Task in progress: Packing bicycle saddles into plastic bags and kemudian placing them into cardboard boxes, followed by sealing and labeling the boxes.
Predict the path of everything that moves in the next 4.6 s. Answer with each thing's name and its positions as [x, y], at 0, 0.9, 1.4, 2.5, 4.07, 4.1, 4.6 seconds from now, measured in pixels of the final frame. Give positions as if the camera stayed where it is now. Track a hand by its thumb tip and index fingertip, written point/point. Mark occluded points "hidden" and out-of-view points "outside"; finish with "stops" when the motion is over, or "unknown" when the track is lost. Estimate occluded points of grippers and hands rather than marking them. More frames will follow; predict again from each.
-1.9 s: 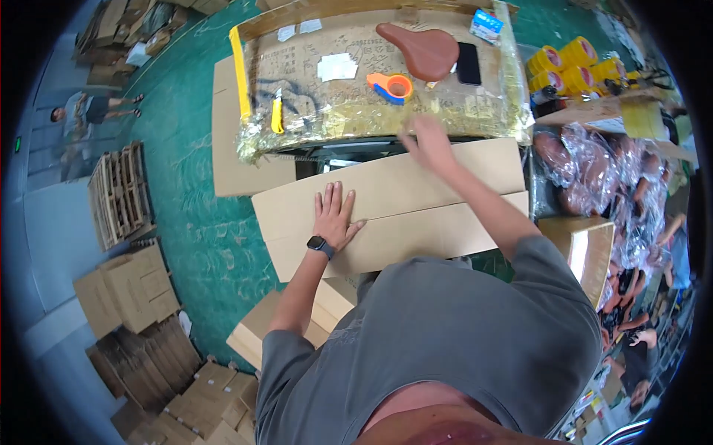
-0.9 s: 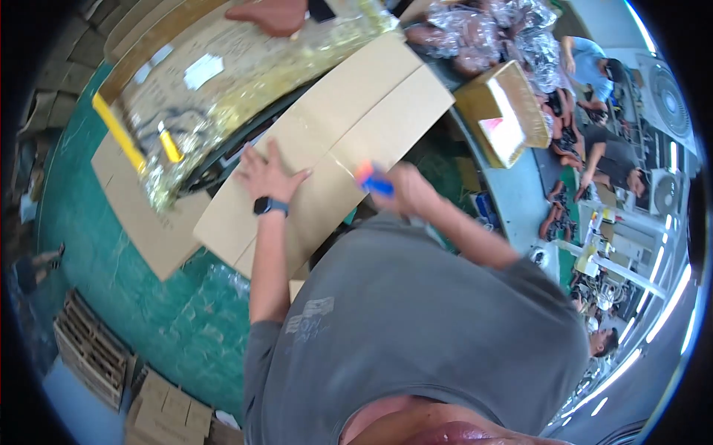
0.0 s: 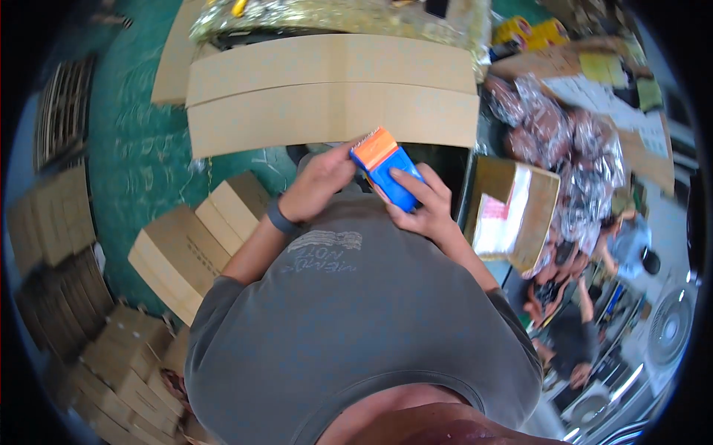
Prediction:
long cardboard box: [334, 91] [330, 96] [354, 98] [314, 100] [367, 92] stops
orange and blue tape dispenser: [387, 167] [237, 89] [430, 86] [468, 38] stops
left hand: [355, 159]/[370, 137] [209, 80]/[205, 102] [368, 66]/[327, 54] [174, 108]/[164, 132] [512, 112]/[514, 89] [518, 109]/[519, 90] [547, 152]/[540, 163]
right hand: [391, 200]/[394, 171] [248, 106]/[243, 92] [445, 103]/[438, 90] [450, 78]/[457, 88] [532, 96]/[534, 88] [529, 93]/[532, 85] [522, 100]/[528, 95]

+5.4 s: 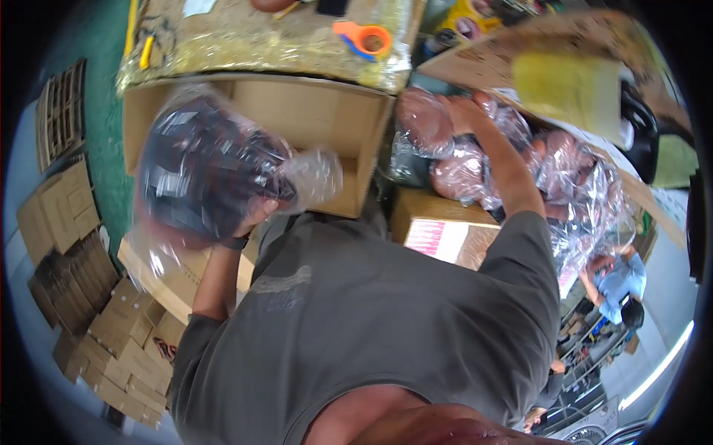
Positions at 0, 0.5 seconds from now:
bagged brown saddle: [212, 167] [230, 111]
bagged brown saddle: [424, 120] [287, 146]
left hand: [269, 196]/[271, 176] [217, 140]/[213, 129]
right hand: [452, 129]/[444, 102] [319, 181]/[325, 151]

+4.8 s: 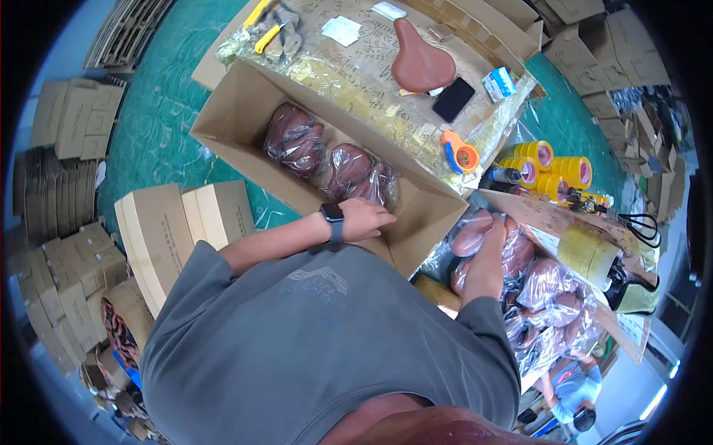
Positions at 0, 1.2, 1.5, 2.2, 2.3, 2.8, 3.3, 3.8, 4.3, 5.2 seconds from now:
bagged brown saddle: [474, 234] [325, 182] [343, 189] [386, 218] [386, 217] [385, 213] [391, 199] stops
bagged brown saddle: [515, 250] [514, 240] [515, 243] [483, 246] [486, 248] [486, 246] [482, 227] stops
left hand: [377, 235]/[393, 220] [333, 238]/[330, 215] [327, 240]/[322, 208] [395, 224]/[384, 213] [400, 226]/[389, 212] [376, 218]/[380, 207] [337, 189]/[339, 168] [263, 251]/[263, 238] [236, 249]/[251, 244] [272, 319]/[286, 321]
right hand: [483, 222]/[485, 226] [506, 241]/[522, 230] [522, 248]/[537, 249] [478, 263]/[492, 270] [472, 260]/[490, 264] [483, 254]/[474, 250] [443, 239]/[462, 233] [363, 270]/[376, 257] [293, 336]/[302, 338] [214, 354]/[213, 362]

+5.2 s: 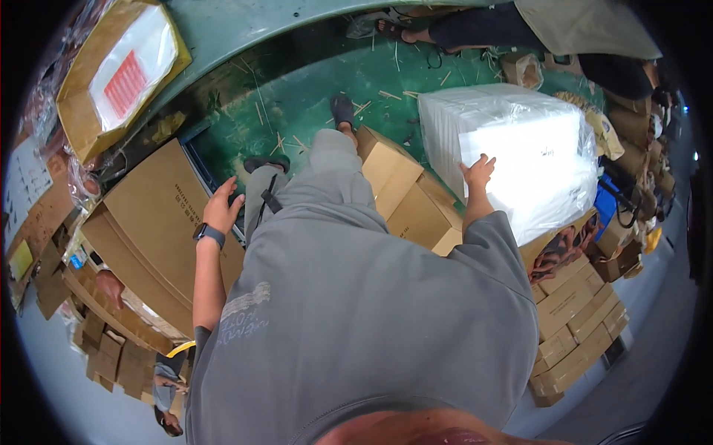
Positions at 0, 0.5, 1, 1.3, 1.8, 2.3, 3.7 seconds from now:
bagged brown saddle: [85, 171] [85, 171] [85, 171] [85, 171] [85, 171] [85, 171] [184, 258]
bagged brown saddle: [92, 130] [92, 130] [92, 130] [94, 131] [97, 133] [71, 195] [221, 261]
white foam sheet: [515, 161] [520, 159] [94, 273] [134, 241] [150, 241] [130, 244] [130, 244]
left hand: [241, 200]/[233, 179] [228, 216]/[221, 198] [131, 277]/[102, 248] [183, 293]/[182, 290] [153, 290]/[151, 299] [63, 204]/[66, 191] [226, 263]/[211, 263]
right hand: [467, 158]/[484, 155] [485, 151]/[486, 152] [120, 288]/[117, 273] [133, 246]/[119, 248] [78, 143]/[74, 122] [41, 211]/[41, 213] [204, 240]/[206, 237]

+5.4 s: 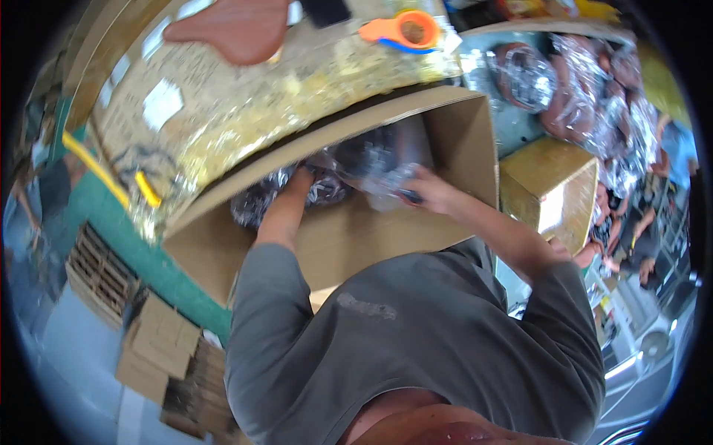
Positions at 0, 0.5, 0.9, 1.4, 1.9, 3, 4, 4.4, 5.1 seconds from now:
bagged brown saddle: [321, 184] [359, 147] [359, 147] [359, 147] hidden hidden hidden hidden hidden
bagged brown saddle: [373, 161] [405, 142] [405, 142] [405, 142] [405, 142] [405, 142] [405, 142] [405, 142] hidden
bagged brown saddle: [524, 76] [558, 100] [448, 149] [431, 159] hidden [453, 156] stops
bagged brown saddle: hidden [624, 160] [624, 160] [583, 121] [518, 189] [283, 158] [267, 178] stops
bagged brown saddle: hidden hidden hidden [673, 174] [673, 174] [337, 184] [319, 176] stops
bagged brown saddle: hidden hidden hidden hidden hidden hidden [564, 154] [569, 173] [354, 147]
bagged brown saddle: hidden hidden hidden hidden hidden hidden [641, 147] [656, 171] [409, 166]
left hand: [348, 158]/[349, 153] [424, 203]/[425, 176] [505, 190]/[514, 170] [421, 176]/[418, 149] [510, 258]/[512, 226] [294, 192]/[274, 184] [537, 170]/[536, 125] [538, 210]/[512, 137] [376, 165]/[336, 157]
right hand: [417, 185]/[416, 172] [578, 123]/[581, 94] [602, 171]/[614, 122] [586, 144]/[599, 141] [581, 279]/[588, 248] [309, 173]/[308, 170] [638, 152]/[644, 152] [621, 172]/[624, 162] [405, 143]/[403, 143]

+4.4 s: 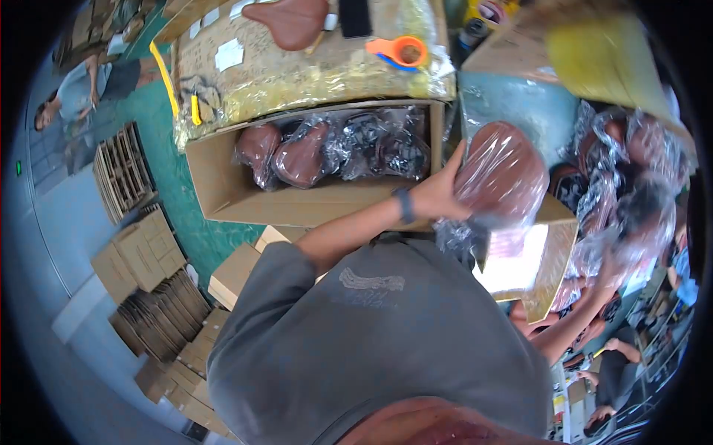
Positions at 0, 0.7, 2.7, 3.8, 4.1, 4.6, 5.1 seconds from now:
bagged brown saddle: [500, 176] [338, 132] [338, 133] [338, 133] [338, 133] hidden hidden
bagged brown saddle: [641, 222] [384, 162] [372, 158] [372, 158] [372, 158] hidden hidden
bagged brown saddle: hidden hidden [658, 276] [425, 129] [390, 140] hidden hidden
left hand: [469, 213]/[459, 141] [356, 154]/[326, 140] [337, 188]/[338, 169] [314, 205]/[315, 189] [307, 206]/[314, 190] [345, 294]/[355, 297] [337, 309]/[346, 309]
right hand: [598, 215]/[605, 207] [386, 141]/[385, 141] [622, 270]/[630, 281] [411, 160]/[444, 152] [370, 157]/[393, 144] [351, 340]/[352, 345] [334, 364]/[334, 365]

